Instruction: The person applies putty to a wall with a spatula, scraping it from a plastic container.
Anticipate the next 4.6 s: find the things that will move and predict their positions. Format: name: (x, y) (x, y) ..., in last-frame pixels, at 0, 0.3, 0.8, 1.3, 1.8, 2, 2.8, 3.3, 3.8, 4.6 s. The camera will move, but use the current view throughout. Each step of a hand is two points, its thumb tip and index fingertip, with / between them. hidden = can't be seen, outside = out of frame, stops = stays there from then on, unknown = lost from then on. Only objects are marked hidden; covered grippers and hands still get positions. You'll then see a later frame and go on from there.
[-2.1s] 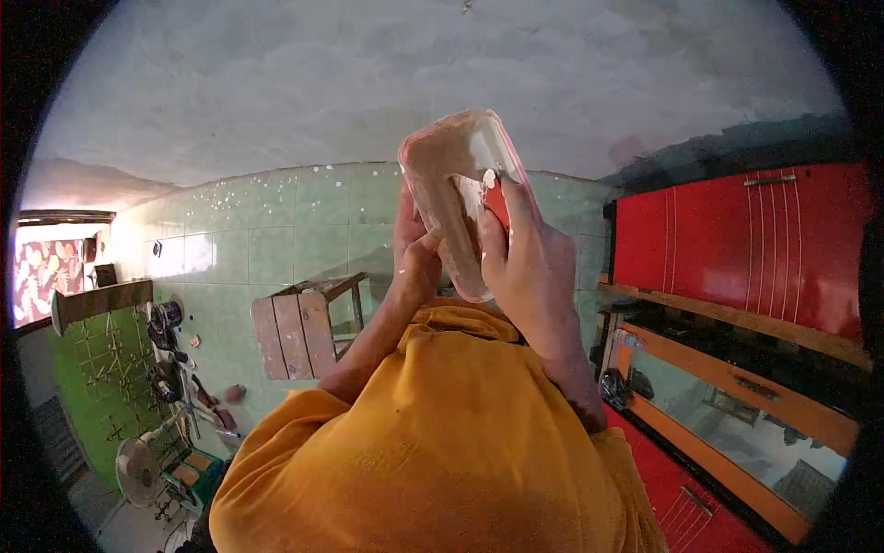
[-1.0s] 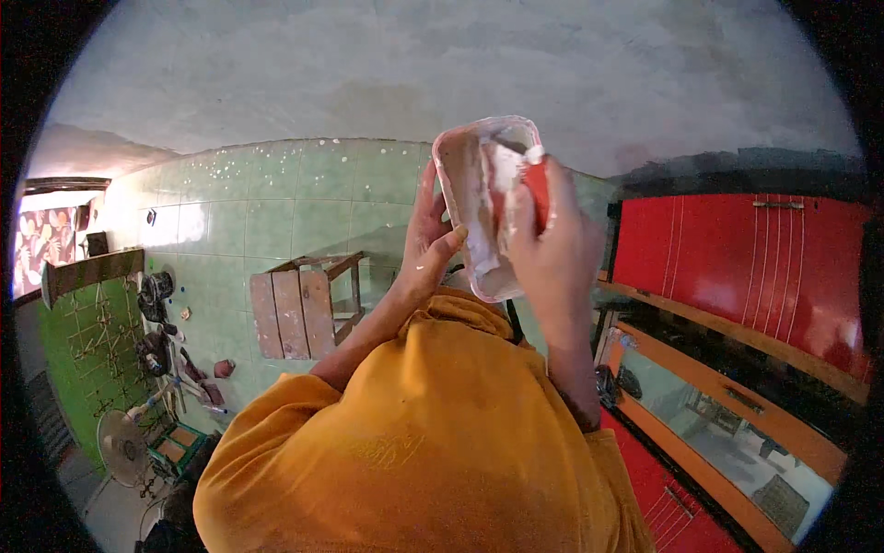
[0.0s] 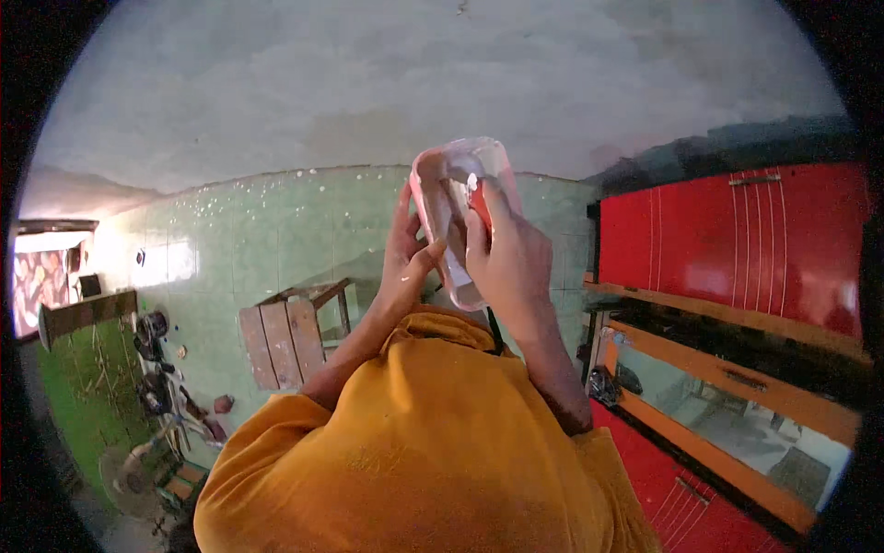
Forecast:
pink plastic putty container: (459, 218) (463, 220) (494, 217) (561, 226) (600, 234) (596, 240) (625, 240) (601, 227) (560, 244) (588, 216)
red putty spatula: (467, 210) (483, 217) (565, 214) (632, 202) (636, 222) (646, 227) (693, 196) (675, 216) (607, 269) (640, 208)
left hand: (443, 242)/(407, 178) (448, 237)/(420, 182) (457, 216)/(432, 166) (535, 229)/(503, 171) (579, 235)/(561, 201) (575, 240)/(559, 209) (628, 206)/(608, 174) (611, 173)/(593, 169) (575, 194)/(560, 204) (576, 235)/(538, 190)
right hand: (478, 215)/(485, 185) (486, 219)/(500, 187) (587, 203)/(590, 195) (657, 199)/(656, 186) (645, 240)/(650, 225) (655, 247)/(649, 227) (703, 181)/(703, 157) (670, 192)/(681, 169) (602, 248)/(602, 226) (649, 207)/(650, 183)

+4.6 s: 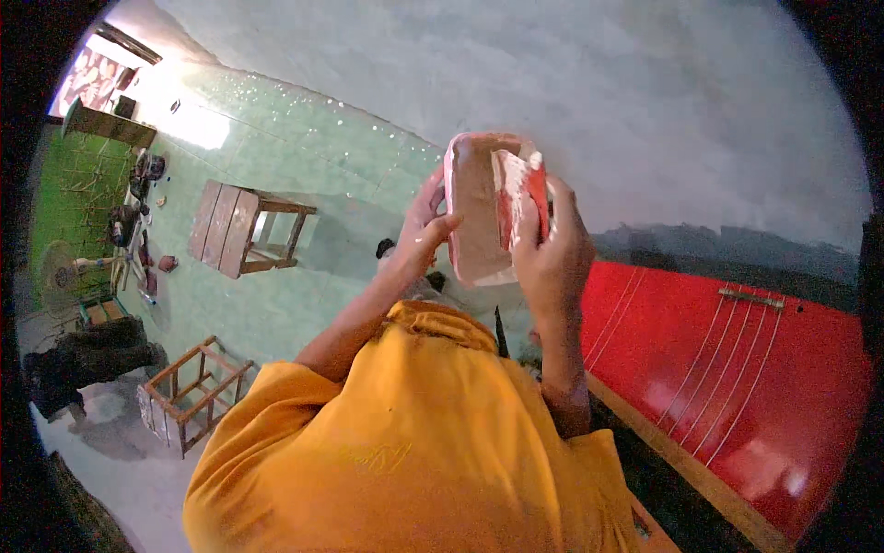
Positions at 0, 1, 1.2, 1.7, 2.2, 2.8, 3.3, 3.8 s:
pink plastic putty container: (488, 207) (405, 117) (388, 106) (388, 106) (387, 115) (440, 133) (496, 177) (476, 152)
red putty spatula: (519, 198) (406, 97) (384, 81) (371, 84) (441, 112) (453, 115) (525, 169) (545, 151)
left hand: (456, 215)/(448, 161) (377, 123)/(377, 91) (361, 112)/(369, 78) (359, 113)/(368, 82) (350, 113)/(366, 77) (406, 134)/(419, 89) (477, 179)/(469, 134) (448, 154)/(427, 113)
right hand: (532, 201)/(547, 175) (412, 93)/(426, 69) (391, 75)/(411, 49) (369, 86)/(392, 63) (461, 113)/(479, 120) (458, 117)/(492, 94) (538, 167)/(561, 147) (568, 154)/(572, 150)

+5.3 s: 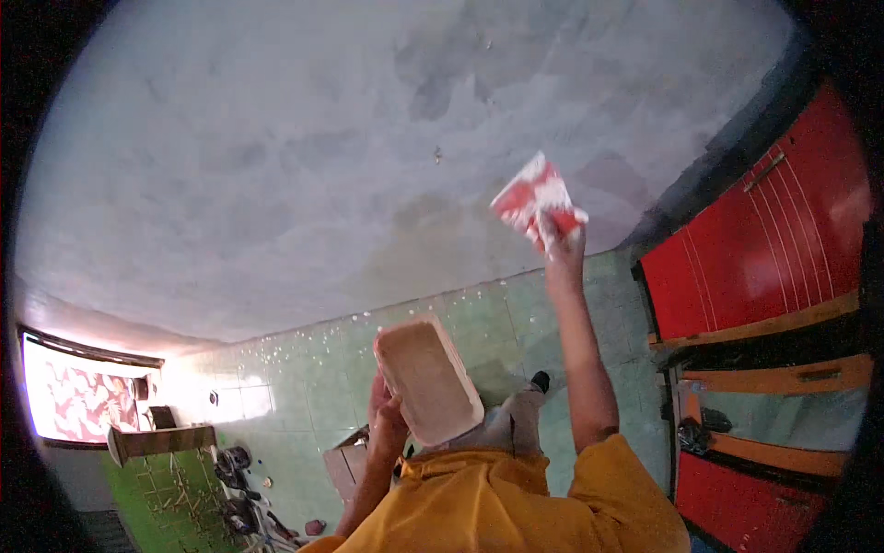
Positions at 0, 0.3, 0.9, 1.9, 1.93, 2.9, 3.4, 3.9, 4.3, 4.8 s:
pink plastic putty container: (428, 380) (434, 384) (424, 380) (409, 374) (405, 376) (468, 317) (576, 303) (624, 308) (623, 318) (624, 317)
red putty spatula: (539, 202) (505, 116) (499, 135) (552, 98) (545, 111) (545, 210) (653, 257) (675, 258) (690, 258) (654, 285)
left hand: (399, 390)/(389, 354) (405, 393)/(395, 360) (396, 388)/(384, 358) (381, 385)/(373, 352) (379, 385)/(372, 353) (436, 339)/(408, 311) (547, 328)/(511, 298) (598, 323)/(570, 294) (606, 321)/(570, 284) (603, 332)/(570, 307)
right hand: (540, 214)/(544, 197) (515, 138)/(510, 108) (505, 153)/(497, 127) (560, 116)/(552, 85) (552, 130)/(545, 102) (561, 206)/(545, 205) (659, 277)/(647, 266) (639, 295)/(628, 270) (703, 259)/(706, 243) (651, 311)/(653, 287)

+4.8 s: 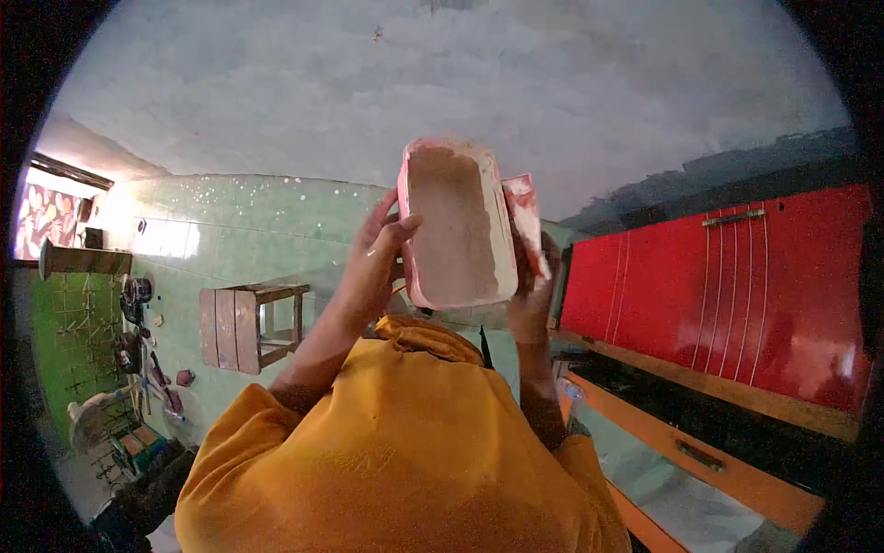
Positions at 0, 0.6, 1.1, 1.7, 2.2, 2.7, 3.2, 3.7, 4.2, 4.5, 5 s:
pink plastic putty container: (456, 224) (373, 261) (344, 305) (365, 325) (416, 294) (424, 283) (367, 278) (350, 265) (342, 261) (342, 260) (336, 257)
red putty spatula: (525, 225) (508, 224) (420, 312) (402, 368) (507, 268) (536, 78) (535, 70) (512, 51) (506, 32) (477, 79) (471, 73)
left hand: (412, 217)/(408, 192) (351, 250)/(340, 182) (345, 275)/(349, 237) (362, 290)/(364, 294) (389, 271)/(399, 266) (397, 266)/(407, 263) (341, 261)/(351, 255) (323, 250)/(338, 243) (313, 246)/(330, 239) (312, 244)/(329, 238) (314, 259)/(321, 236)
right hand: (510, 250)/(524, 228) (526, 213)/(547, 170) (425, 291)/(423, 259) (402, 349)/(400, 333) (513, 267)/(508, 268) (531, 96)/(538, 69) (525, 91)/(535, 64) (495, 72)/(505, 46) (503, 51)/(506, 24) (475, 97)/(475, 75) (473, 91)/(474, 63)

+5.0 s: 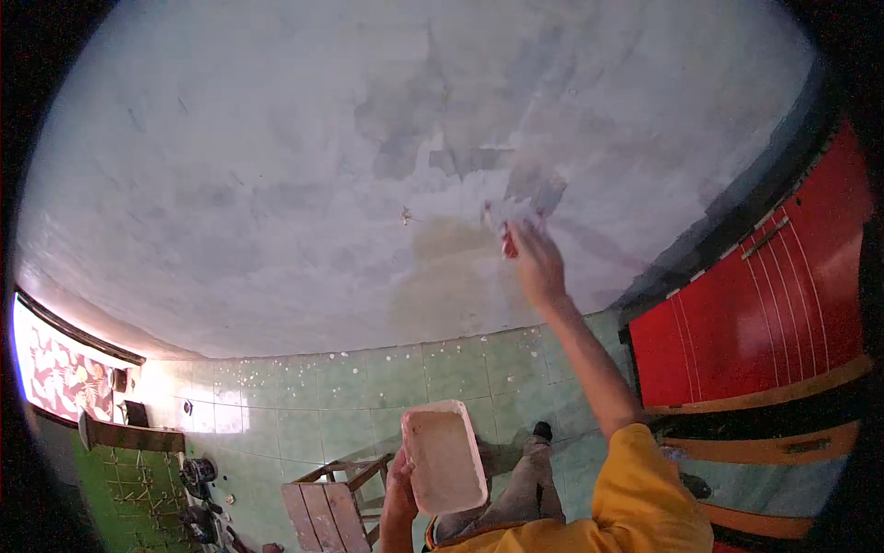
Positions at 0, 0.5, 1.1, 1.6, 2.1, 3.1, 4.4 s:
pink plastic putty container: (445, 456) (445, 452) (458, 447) (483, 437) (580, 378) (621, 378) (369, 452)
red putty spatula: (512, 225) (525, 217) (604, 131) (557, 225) (658, 344) (671, 349) (454, 373)
left hand: (427, 467)/(418, 437) (408, 453)/(419, 429) (419, 456)/(429, 424) (442, 459)/(445, 425) (569, 413)/(510, 370) (616, 407)/(563, 374) (333, 475)/(343, 421)
right hand: (521, 244)/(514, 215) (533, 238)/(525, 209) (609, 165)/(608, 125) (564, 237)/(561, 218) (680, 328)/(672, 303) (688, 337)/(683, 317) (457, 367)/(449, 354)

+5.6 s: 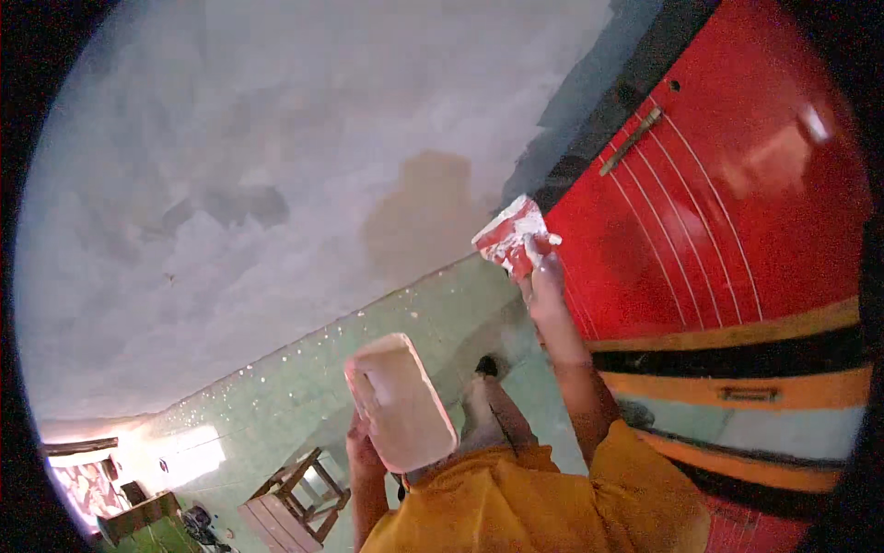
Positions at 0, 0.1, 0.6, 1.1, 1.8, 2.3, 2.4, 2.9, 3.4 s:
pink plastic putty container: (401, 402) (413, 390) (417, 423) (424, 431) (436, 428) (436, 427) (437, 426) (429, 416) (426, 401)
red putty spatula: (515, 236) (510, 203) (434, 170) (431, 152) (435, 101) (422, 146) (432, 111) (435, 154) (456, 101)
left hand: (365, 414)/(366, 390) (385, 403)/(384, 381) (385, 431)/(388, 415) (389, 441)/(393, 425) (399, 440)/(404, 424) (399, 442)/(406, 424) (399, 443)/(406, 423) (396, 448)/(396, 419) (402, 440)/(390, 406)
right hand: (529, 233)/(524, 233) (516, 206)/(510, 202) (440, 188)/(430, 164) (439, 169)/(428, 146) (450, 135)/(435, 104) (437, 159)/(421, 139) (448, 132)/(434, 110) (447, 164)/(434, 148) (451, 123)/(444, 92)

